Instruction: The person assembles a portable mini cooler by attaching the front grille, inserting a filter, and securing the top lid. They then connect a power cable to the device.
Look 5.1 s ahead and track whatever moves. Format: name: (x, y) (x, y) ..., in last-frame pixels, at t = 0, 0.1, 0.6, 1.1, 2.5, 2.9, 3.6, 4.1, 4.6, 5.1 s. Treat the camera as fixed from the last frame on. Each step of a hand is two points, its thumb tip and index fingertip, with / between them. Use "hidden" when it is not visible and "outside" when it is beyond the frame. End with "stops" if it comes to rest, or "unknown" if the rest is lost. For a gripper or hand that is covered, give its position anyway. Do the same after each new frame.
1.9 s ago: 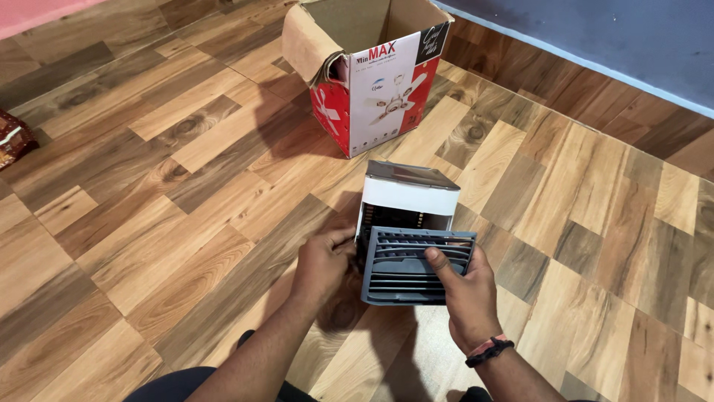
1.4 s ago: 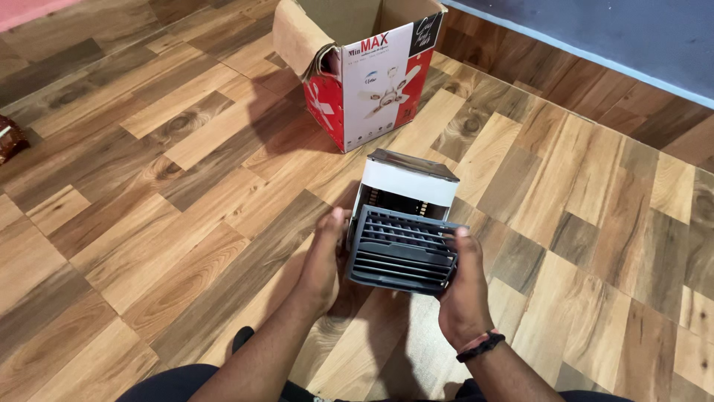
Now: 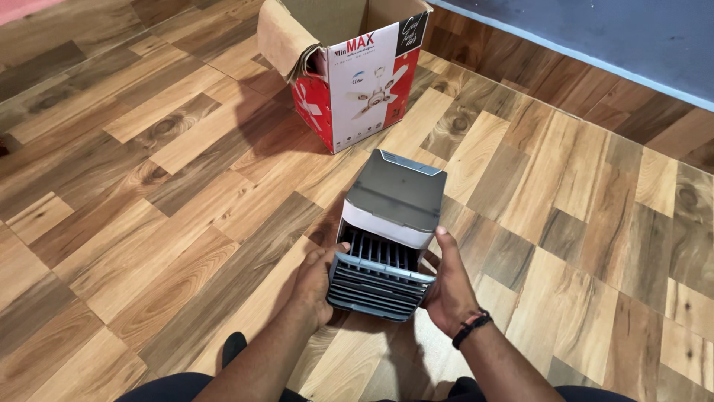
white mini air cooler: (390, 219) (390, 219) (397, 206) (396, 204) (381, 204) (386, 210) (390, 219) stops
gray slatted front grille: (378, 288) (376, 287) (382, 275) (378, 262) (360, 247) (376, 244) (393, 213) stops
left hand: (345, 242)/(342, 252) (346, 242)/(344, 248) (347, 237)/(347, 216) (375, 225)/(354, 199) (318, 196)/(314, 197) (333, 203)/(330, 208) (359, 228)/(339, 218) (364, 226)/(340, 215) (358, 224)/(343, 209) (347, 220)/(346, 212)
right hand: (444, 223)/(414, 241) (445, 220)/(437, 230) (461, 229)/(424, 232) (447, 220)/(409, 228) (406, 224)/(440, 199) (444, 200)/(443, 202) (444, 213)/(426, 210) (440, 218)/(423, 217) (434, 215)/(419, 219) (431, 222)/(419, 221)

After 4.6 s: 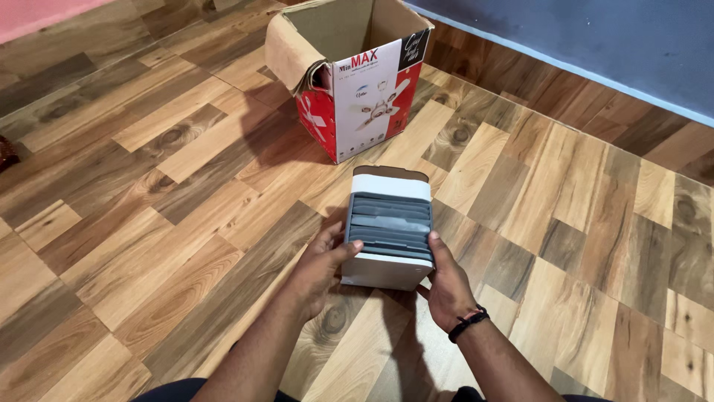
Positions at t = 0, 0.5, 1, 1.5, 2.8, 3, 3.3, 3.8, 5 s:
gray slatted front grille: (389, 227) (390, 228) (389, 237) (390, 249) (392, 256) (393, 255) (393, 255) (387, 243) (389, 256)
left hand: (361, 240)/(345, 223) (350, 235)/(349, 227) (353, 253)/(339, 219) (356, 267)/(338, 221) (377, 280)/(341, 226) (375, 278)/(339, 228) (375, 277)/(340, 226) (368, 267)/(342, 220) (367, 267)/(332, 226)
right hand: (436, 232)/(421, 234) (433, 239)/(421, 236) (446, 239)/(423, 234) (436, 245)/(429, 231) (407, 250)/(436, 243) (406, 254)/(438, 242) (406, 257)/(439, 241) (392, 277)/(425, 228) (402, 262)/(431, 229)

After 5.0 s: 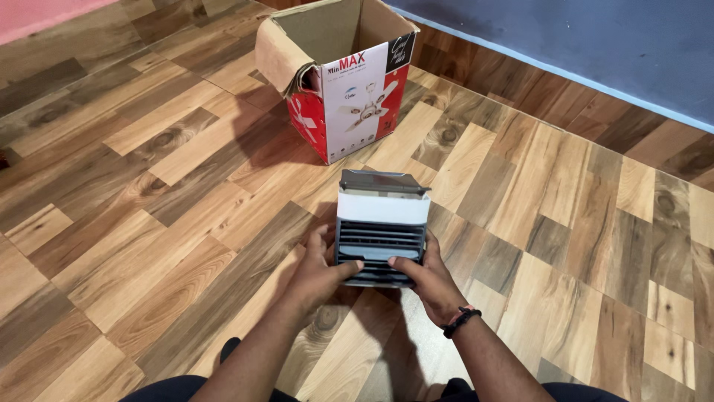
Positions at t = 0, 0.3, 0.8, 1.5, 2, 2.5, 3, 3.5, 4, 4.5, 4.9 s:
white mini air cooler: (382, 227) (381, 228) (381, 229) (383, 229) (384, 231) (408, 202) (381, 212) (374, 214) (374, 219) (376, 219) (366, 213)
gray slatted front grille: (380, 252) (380, 253) (380, 250) (381, 251) (382, 259) (413, 249) (381, 253) (378, 258) (373, 250) (375, 249) (367, 241)
left hand: (359, 263)/(324, 224) (368, 266)/(327, 226) (360, 252)/(328, 222) (359, 248)/(339, 227) (325, 228)/(332, 232) (347, 226)/(302, 188) (296, 212)/(351, 209) (278, 230)/(342, 218) (285, 232)/(347, 224) (290, 237)/(350, 226) (286, 237)/(340, 213)
right hand: (393, 258)/(420, 226) (386, 263)/(415, 222) (391, 259)/(417, 223) (391, 252)/(418, 226) (432, 232)/(419, 226) (489, 222)/(442, 207) (440, 233)/(421, 206) (426, 255)/(487, 202) (393, 261)/(397, 248) (391, 253)/(398, 243) (387, 247)/(389, 237)

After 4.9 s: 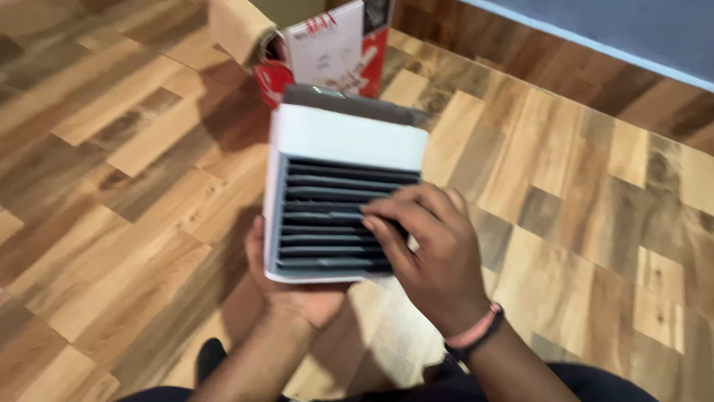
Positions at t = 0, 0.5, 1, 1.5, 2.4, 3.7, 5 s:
white mini air cooler: (344, 188) (328, 171) (324, 178) (328, 188) (311, 191) (327, 197) (342, 203)
gray slatted front grille: (346, 218) (332, 208) (329, 211) (335, 222) (319, 223) (333, 233) (362, 239)
left hand: (254, 219)/(315, 189) (264, 209)/(317, 176) (260, 221)/(308, 179) (270, 228)/(327, 188) (252, 238)/(297, 207) (251, 242)/(300, 201) (265, 235)/(317, 206)
right hand: (369, 222)/(370, 210) (372, 213)/(372, 206) (361, 227)/(360, 218) (365, 231)/(366, 209) (302, 328)/(310, 253) (264, 263)/(300, 166) (420, 211)/(465, 138)

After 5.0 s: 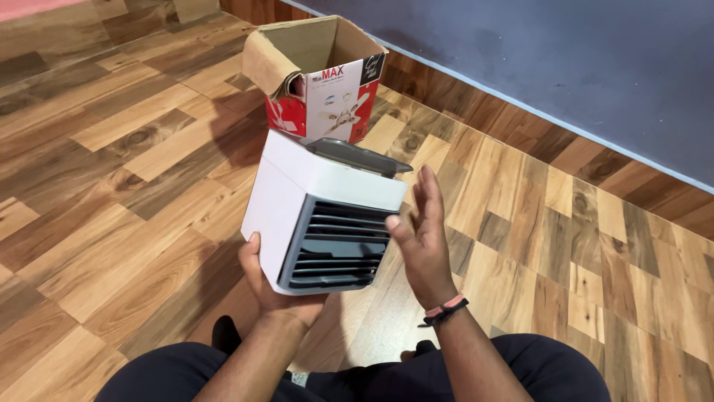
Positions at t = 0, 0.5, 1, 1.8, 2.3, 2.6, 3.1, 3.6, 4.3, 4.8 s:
white mini air cooler: (324, 214) (313, 203) (318, 204) (330, 217) (333, 215) (349, 208) (358, 227) (357, 220) (362, 246) (363, 271)
gray slatted front grille: (339, 246) (353, 246) (354, 236) (392, 224) (388, 220) (378, 211) (361, 226) (359, 236) (363, 266) (362, 293)
left hand: (256, 237)/(301, 217) (265, 233)/(295, 221) (267, 234)/(295, 223) (294, 230)/(299, 228) (302, 243)/(292, 222) (292, 220)/(309, 231) (317, 241)/(297, 222) (317, 254)/(316, 212) (314, 257)/(305, 210) (315, 251)/(312, 208)
right hand: (389, 218)/(425, 165) (345, 236)/(388, 161) (350, 246)/(419, 185) (392, 258)/(403, 206) (404, 244)/(415, 193) (432, 214)/(396, 209) (421, 239)/(403, 214) (430, 249)/(412, 212) (426, 255)/(410, 217) (418, 256)/(401, 219)

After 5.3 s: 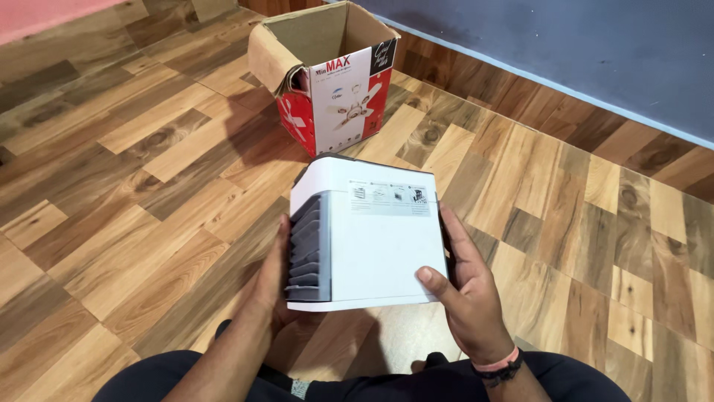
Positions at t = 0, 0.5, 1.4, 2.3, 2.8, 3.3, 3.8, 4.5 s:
white mini air cooler: (366, 234) (373, 255) (392, 249) (396, 253) (428, 218) (431, 226) (435, 226) (407, 249)
gray slatted front grille: (309, 248) (312, 276) (330, 261) (335, 266) (378, 218) (370, 229) (371, 225) (328, 273)
left hand: (279, 213)/(337, 232) (286, 222)/(321, 233) (326, 302)/(316, 210) (339, 314)/(321, 215) (356, 285)/(351, 259) (337, 272)/(345, 263) (342, 270)/(345, 261) (279, 220)/(315, 214)
right hand: (422, 269)/(443, 212) (441, 262)/(411, 252) (454, 269)/(423, 252) (459, 268)/(431, 249) (493, 263)/(451, 222) (493, 269)/(455, 229) (494, 273)/(462, 231) (452, 289)/(454, 231)

